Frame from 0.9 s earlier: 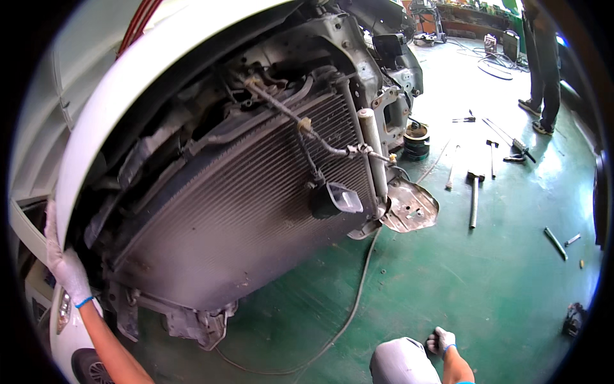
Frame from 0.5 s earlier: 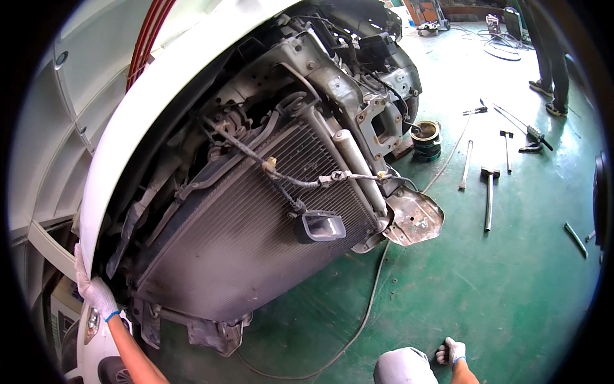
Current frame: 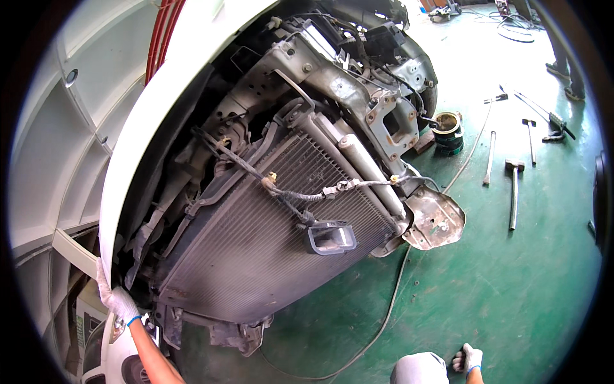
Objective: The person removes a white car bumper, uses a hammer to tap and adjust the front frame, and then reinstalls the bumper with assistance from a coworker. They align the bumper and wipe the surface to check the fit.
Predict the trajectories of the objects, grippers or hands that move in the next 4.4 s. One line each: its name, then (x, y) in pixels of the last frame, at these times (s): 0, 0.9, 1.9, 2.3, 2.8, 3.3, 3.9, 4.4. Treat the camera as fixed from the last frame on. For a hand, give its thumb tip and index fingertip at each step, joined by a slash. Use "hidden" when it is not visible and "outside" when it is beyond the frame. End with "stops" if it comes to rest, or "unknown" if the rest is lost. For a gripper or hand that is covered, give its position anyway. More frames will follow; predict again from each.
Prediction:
left hand: (103, 277)/(98, 260) (109, 283)/(96, 264) (107, 288)/(94, 269) (109, 288)/(97, 268) (109, 289)/(99, 264) (152, 305)/(133, 281) (215, 176)/(202, 150) (317, 19)/(292, 17)
right hand: (465, 346)/(466, 353) (464, 348)/(464, 357) (463, 346)/(460, 356) (463, 346)/(460, 356) (463, 344)/(458, 356) outside unknown

